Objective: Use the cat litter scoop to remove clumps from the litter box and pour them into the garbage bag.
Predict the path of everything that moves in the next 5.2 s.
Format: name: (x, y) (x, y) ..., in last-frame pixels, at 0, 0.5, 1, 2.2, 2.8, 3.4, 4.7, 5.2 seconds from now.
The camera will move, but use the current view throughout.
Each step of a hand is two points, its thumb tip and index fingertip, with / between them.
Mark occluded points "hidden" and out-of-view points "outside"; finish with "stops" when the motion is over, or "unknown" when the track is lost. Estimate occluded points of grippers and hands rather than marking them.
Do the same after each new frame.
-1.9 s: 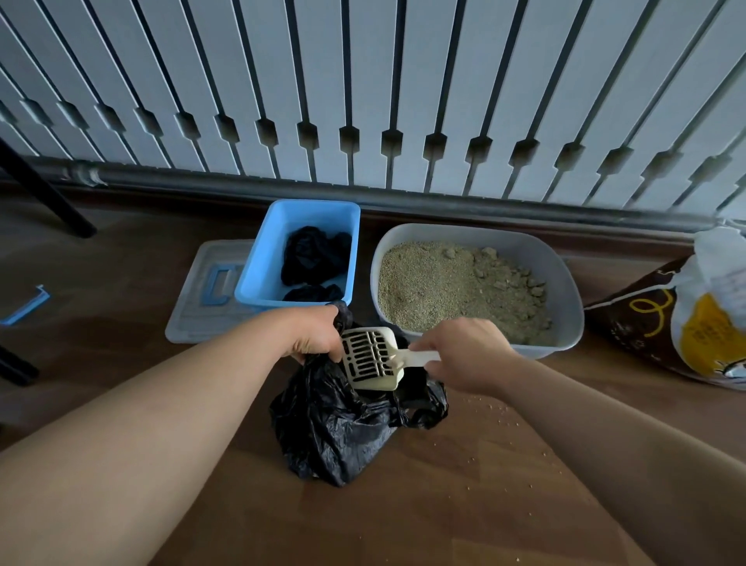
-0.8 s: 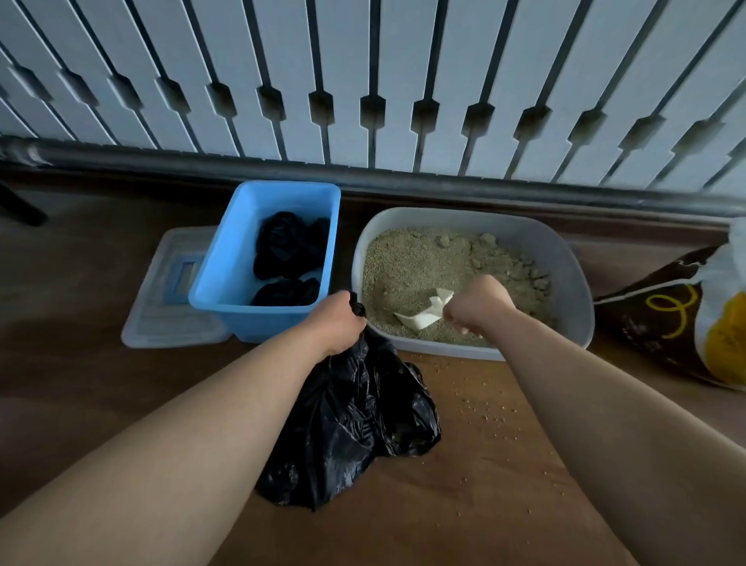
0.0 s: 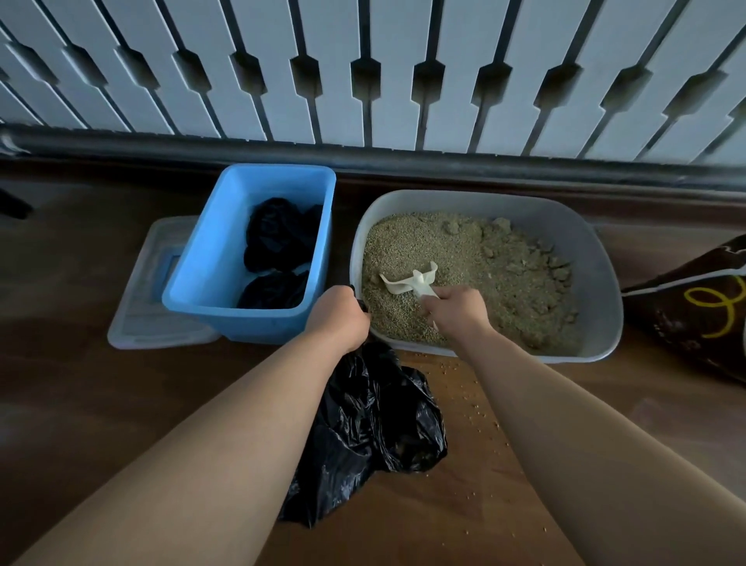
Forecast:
white slotted litter scoop: (415, 282) (436, 296) (415, 290) (430, 223) (458, 216) (456, 227) (469, 302) (424, 308)
left hand: (368, 312)/(355, 312) (364, 312)/(349, 312) (369, 314)/(353, 316) (364, 311)/(350, 299) (355, 313)/(351, 305) (360, 309)/(348, 293) (365, 314)/(352, 312) (372, 318)/(352, 308)
right hand: (426, 305)/(419, 309) (462, 296)/(469, 302) (432, 316)/(423, 315) (465, 256)/(451, 238) (494, 250)/(478, 235) (486, 259)/(475, 248) (508, 298)/(504, 303) (448, 319)/(447, 321)

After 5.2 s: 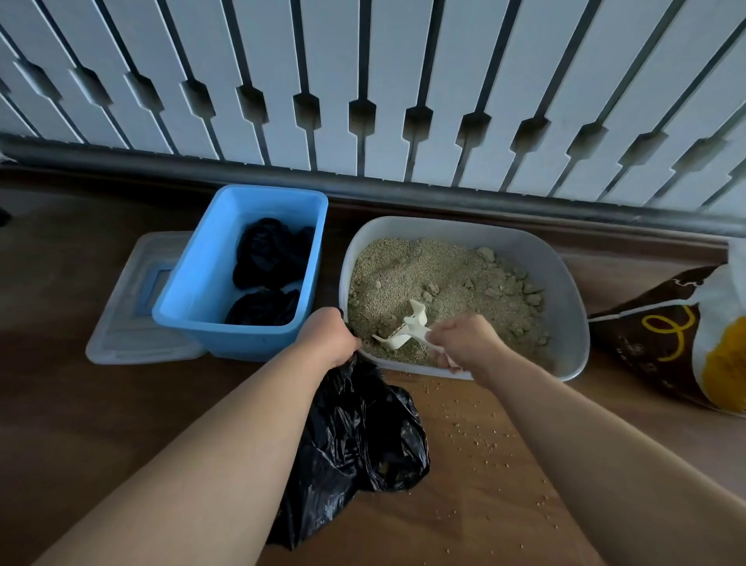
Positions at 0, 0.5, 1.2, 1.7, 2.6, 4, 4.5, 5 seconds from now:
white slotted litter scoop: (409, 328) (408, 325) (426, 320) (414, 323) (417, 336) (355, 384) (411, 330) (468, 314)
black plastic garbage bag: (353, 440) (350, 441) (321, 453) (318, 444) (319, 458) (303, 468) (328, 449) (345, 433)
left hand: (360, 337)/(340, 327) (362, 342)/(343, 333) (311, 348)/(331, 350) (303, 379)/(311, 338) (247, 414)/(290, 398) (310, 450)/(268, 355) (335, 390)/(310, 318) (359, 355)/(329, 303)
right hand: (432, 339)/(431, 341) (433, 332)/(427, 347) (460, 341)/(450, 361) (455, 347)/(444, 362) (454, 363)/(446, 370) (417, 402)/(395, 401) (484, 349)/(459, 347) (487, 333)/(488, 330)

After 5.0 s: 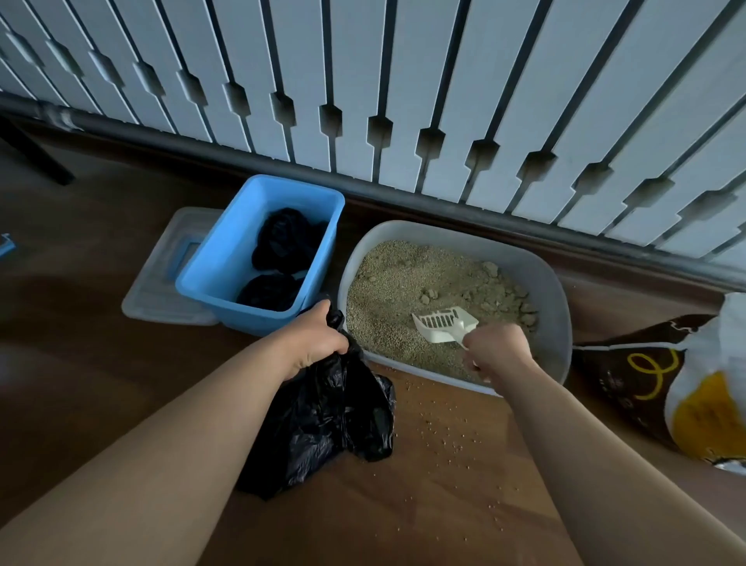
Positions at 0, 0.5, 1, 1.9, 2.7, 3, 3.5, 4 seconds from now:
white slotted litter scoop: (452, 326) (436, 295) (474, 325) (483, 296) (460, 303) (447, 309) (425, 320) (409, 321)
black plastic garbage bag: (323, 412) (330, 412) (337, 411) (336, 416) (329, 415) (315, 416) (304, 415) (303, 413)
left hand: (345, 347)/(328, 296) (355, 344)/(335, 299) (364, 334)/(348, 285) (360, 345)/(347, 301) (352, 346)/(349, 311) (321, 352)/(318, 322) (283, 385)/(272, 336) (270, 396)/(254, 326)
right hand: (467, 345)/(468, 343) (446, 318)/(434, 313) (478, 355)/(473, 352) (482, 330)/(481, 310) (477, 347)/(470, 327) (470, 355)/(462, 333) (451, 363)/(441, 343) (437, 363)/(430, 341)

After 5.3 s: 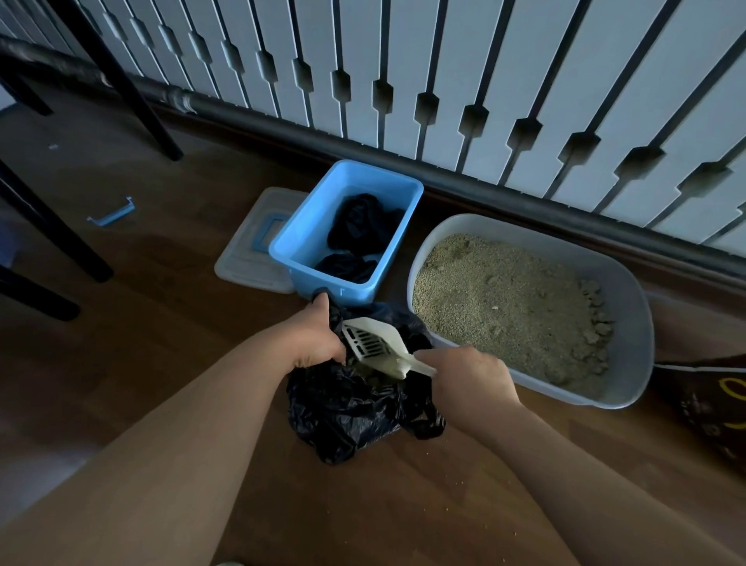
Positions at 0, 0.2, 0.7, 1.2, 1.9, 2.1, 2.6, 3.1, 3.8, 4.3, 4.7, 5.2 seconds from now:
white slotted litter scoop: (386, 351) (419, 320) (491, 258) (479, 267) (508, 274) (519, 288) (525, 312) (540, 300) (580, 288) (596, 303) (623, 300) (589, 320)
black plastic garbage bag: (359, 394) (367, 388) (389, 384) (400, 386) (405, 385) (403, 388) stops
left hand: (345, 355)/(322, 288) (356, 340)/(342, 281) (401, 320)/(399, 276) (414, 316)/(413, 276) (420, 317)/(412, 287) (418, 321)/(408, 283) (418, 310)/(406, 284) (434, 318)/(450, 289) (448, 320)/(465, 301) (448, 323)/(466, 304) stops
right hand: (444, 373)/(415, 365) (466, 354)/(448, 328) (529, 300)/(514, 267) (527, 283)/(499, 268) (543, 298)/(521, 289) (563, 306)/(532, 294) (584, 312)/(547, 302) (596, 325)/(559, 303) (608, 322)/(588, 311) (626, 331)/(618, 327) (658, 331)/(642, 324) (612, 331)/(613, 338)

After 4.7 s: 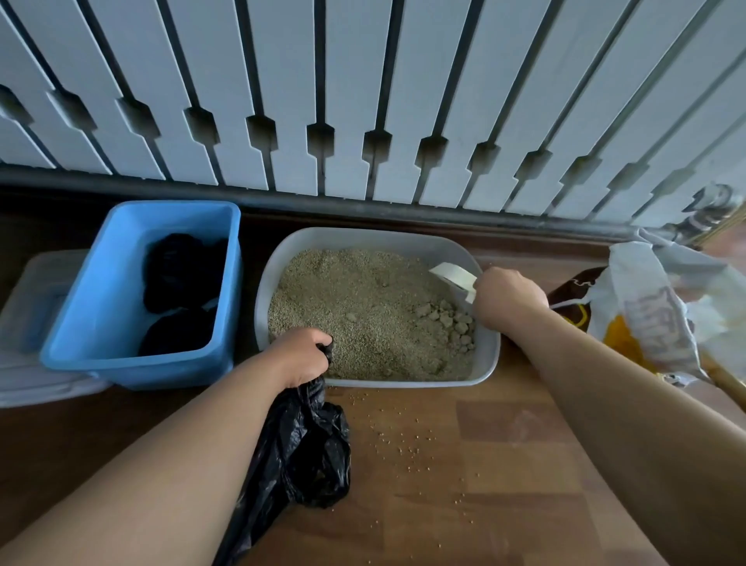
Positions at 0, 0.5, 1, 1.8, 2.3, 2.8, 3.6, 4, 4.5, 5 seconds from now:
white slotted litter scoop: (459, 279) (437, 310) (420, 287) (450, 336) (442, 346) (412, 327) (405, 324) (385, 328) (361, 343) (305, 361)
black plastic garbage bag: (291, 453) (289, 453) (288, 455) (285, 455) (285, 453) (278, 457) (277, 451) (260, 459) (237, 482) (230, 482)
left hand: (314, 359)/(333, 333) (312, 357)/(332, 329) (310, 357)/(331, 329) (308, 357)/(328, 325) (311, 360)/(326, 329) (305, 356)/(316, 321) (308, 351)/(314, 315) (274, 364)/(268, 315) (209, 444)/(171, 366) (182, 473)/(134, 380)
right hand: (492, 300)/(480, 296) (458, 313)/(459, 323) (452, 296)/(448, 298) (480, 321)/(474, 337) (469, 359)/(462, 368) (431, 344)/(417, 354) (431, 345)/(422, 347) (416, 346)/(407, 352) (394, 364)/(384, 371) (354, 372)/(347, 377)

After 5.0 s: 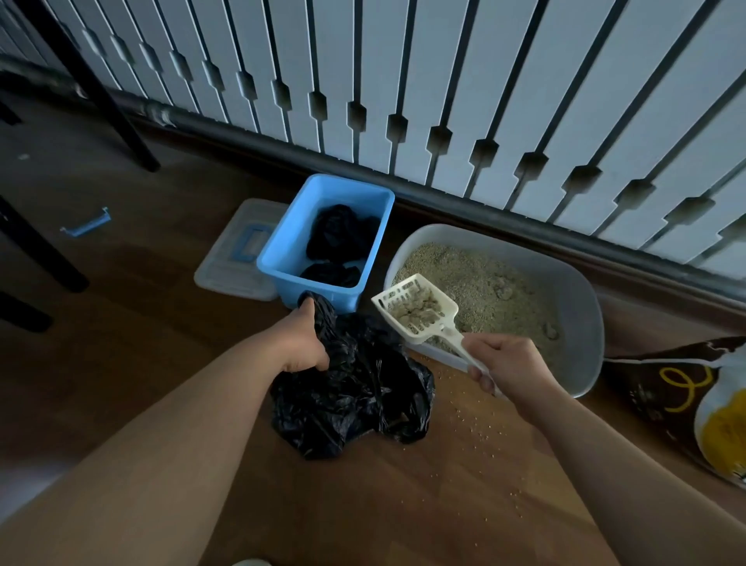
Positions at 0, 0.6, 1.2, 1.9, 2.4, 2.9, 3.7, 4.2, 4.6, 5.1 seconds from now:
white slotted litter scoop: (427, 317) (340, 370) (375, 334) (535, 335) (530, 349) (478, 345) (448, 311) (461, 305) (463, 305) (456, 311)
black plastic garbage bag: (350, 384) (319, 405) (338, 396) (370, 389) (373, 392) (373, 391) (374, 396) (373, 394) (370, 393) (362, 387)
left hand: (326, 362)/(309, 293) (306, 366)/(291, 291) (328, 357)/(319, 285) (386, 337)/(382, 283) (386, 341)/(381, 291) (393, 341)/(387, 291) (392, 343)/(385, 293) (388, 343)/(381, 292) (385, 341)/(376, 290) (350, 334)/(376, 333)
right hand: (463, 338)/(456, 341) (375, 372)/(373, 384) (413, 337)/(403, 340) (574, 340)/(568, 338) (560, 356)/(565, 355) (491, 361)/(488, 359) (465, 336)/(466, 331) (477, 335)/(478, 329) stops

